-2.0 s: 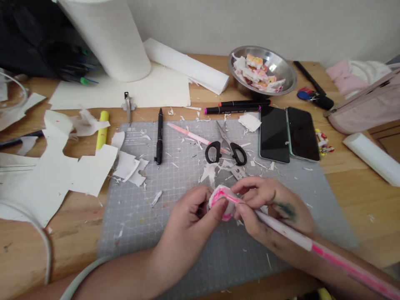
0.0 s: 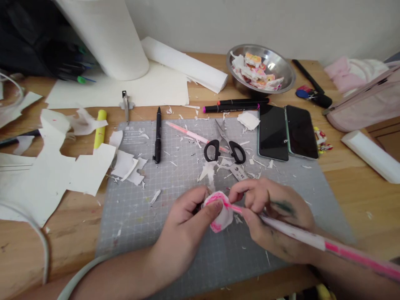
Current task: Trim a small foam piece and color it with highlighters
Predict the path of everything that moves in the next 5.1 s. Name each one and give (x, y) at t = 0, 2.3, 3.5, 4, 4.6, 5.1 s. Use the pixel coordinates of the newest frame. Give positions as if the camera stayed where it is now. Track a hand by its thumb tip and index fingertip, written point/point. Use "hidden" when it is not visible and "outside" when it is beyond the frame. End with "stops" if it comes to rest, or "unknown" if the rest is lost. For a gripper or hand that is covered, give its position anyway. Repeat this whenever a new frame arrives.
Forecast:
round white and pink foam piece: (219, 211) (213, 208) (215, 210) (213, 209) stops
pink highlighter pen with white label: (311, 240) hidden (294, 249) (303, 254) (311, 262) (308, 269)
left hand: (223, 197)/(217, 218) (216, 199)/(214, 218) (220, 204)/(212, 225) (217, 199)/(211, 220) (215, 199)/(213, 219) (215, 197)/(213, 221)

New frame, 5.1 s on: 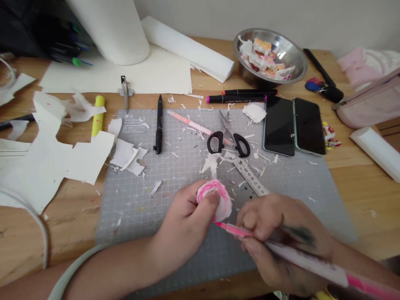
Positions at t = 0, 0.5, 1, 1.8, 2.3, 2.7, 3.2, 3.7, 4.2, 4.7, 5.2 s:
pink highlighter pen with white label: (320, 268) (329, 258) (315, 267) (329, 256) (313, 253) (309, 240) (325, 230) (322, 232) (324, 238) (331, 228) (334, 220)
left hand: (219, 190)/(216, 214) (219, 192)/(217, 219) (220, 193)/(217, 218) (220, 197)/(215, 222) (220, 197)/(216, 220) (220, 200)/(219, 222) stops
right hand: (244, 232)/(262, 240) (248, 219)/(268, 232) (244, 226)/(264, 241) (252, 221)/(275, 238) (246, 222)/(270, 233) (244, 218)/(271, 230) (254, 211)/(282, 227) (255, 209)/(285, 228) (258, 204)/(285, 224) (260, 203)/(284, 225) (261, 198)/(288, 222)

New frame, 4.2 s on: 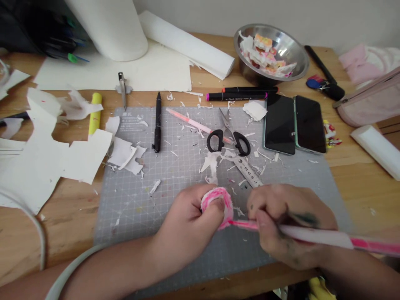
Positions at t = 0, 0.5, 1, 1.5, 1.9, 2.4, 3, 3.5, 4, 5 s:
pink highlighter pen with white label: (326, 238) (334, 228) (337, 219) (340, 226) (335, 244) (344, 232) (325, 229) (327, 230) (323, 235) (332, 239)
right hand: (258, 203)/(287, 224) (261, 202)/(286, 225) (262, 198)/(289, 221) (263, 199)/(284, 224) (261, 210)/(279, 234) (266, 201)/(289, 225) (259, 196)/(286, 218) (259, 198)/(287, 222) (257, 193)/(283, 215) (258, 197)/(283, 223)

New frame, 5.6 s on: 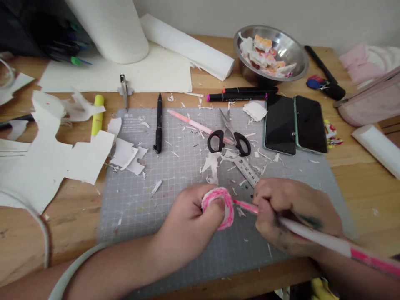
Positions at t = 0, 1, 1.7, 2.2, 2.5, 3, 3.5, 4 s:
round white and pink foam piece: (218, 208) (217, 207) (217, 207) (217, 207) (232, 211) (225, 197) (222, 199) (222, 201)
pink highlighter pen with white label: (327, 242) hidden (345, 239) (351, 225) (300, 211) (304, 217) (311, 264) (320, 257)
left hand: (220, 202)/(216, 223) (222, 199)/(216, 223) (222, 200)/(216, 222) (223, 202)/(217, 224) (238, 211)/(228, 221) (234, 196)/(224, 212) (229, 204)/(214, 217) (229, 203)/(221, 220)

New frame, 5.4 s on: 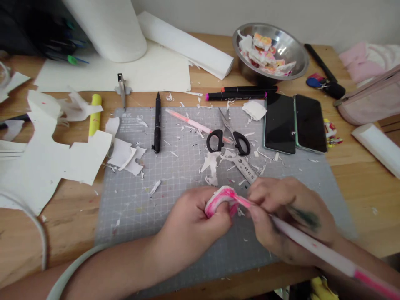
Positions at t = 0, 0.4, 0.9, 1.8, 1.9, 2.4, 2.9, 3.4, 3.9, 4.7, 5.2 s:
round white and pink foam piece: (221, 203) (221, 202) (221, 201) (220, 199) (221, 198) (223, 200) (215, 187) (219, 199) (221, 202) (222, 197) (220, 196)
pink highlighter pen with white label: (329, 255) (338, 256) (342, 260) (308, 287) (318, 265) (319, 277) (303, 226) (338, 252) (307, 260) (314, 239) (331, 242)
left hand: (227, 207)/(218, 223) (228, 206)/(218, 223) (228, 205)/(218, 223) (227, 196)/(219, 220) (227, 195)/(218, 219) (229, 196)/(219, 220) (226, 191)/(222, 194) (230, 201)/(223, 213) (230, 209)/(223, 216) (231, 205)/(226, 213) (229, 193)/(224, 207)
right hand: (250, 202)/(270, 219) (249, 203)/(268, 219) (250, 204)/(270, 222) (243, 225)/(261, 244) (242, 221)/(263, 241) (243, 218)/(269, 241) (233, 194)/(239, 192) (256, 198)/(243, 198) (240, 210)/(257, 224) (238, 209)/(254, 219) (252, 200)/(269, 212)

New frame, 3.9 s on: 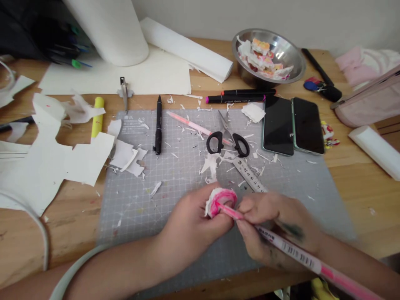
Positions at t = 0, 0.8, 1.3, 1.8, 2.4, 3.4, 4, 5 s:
round white and pink foam piece: (221, 203) (222, 198) (220, 197) (217, 196) (216, 194) (218, 198) (219, 200) (221, 194)
pink highlighter pen with white label: (304, 258) (310, 238) (327, 241) (329, 244) (321, 253) (326, 248) (323, 244) (304, 234)
left hand: (230, 210)/(223, 217) (231, 205)/(226, 213) (229, 194)/(224, 208) (224, 193)/(222, 207) (222, 188)/(219, 203) (227, 196)/(217, 209) (228, 196)/(218, 209) (231, 210)/(230, 181)
right hand: (239, 211)/(256, 224) (238, 209)/(253, 219) (251, 200)/(267, 212) (250, 203)/(266, 213) (251, 211)/(267, 226) (254, 205)/(271, 221) (251, 200)/(265, 213) (250, 206)/(259, 215)

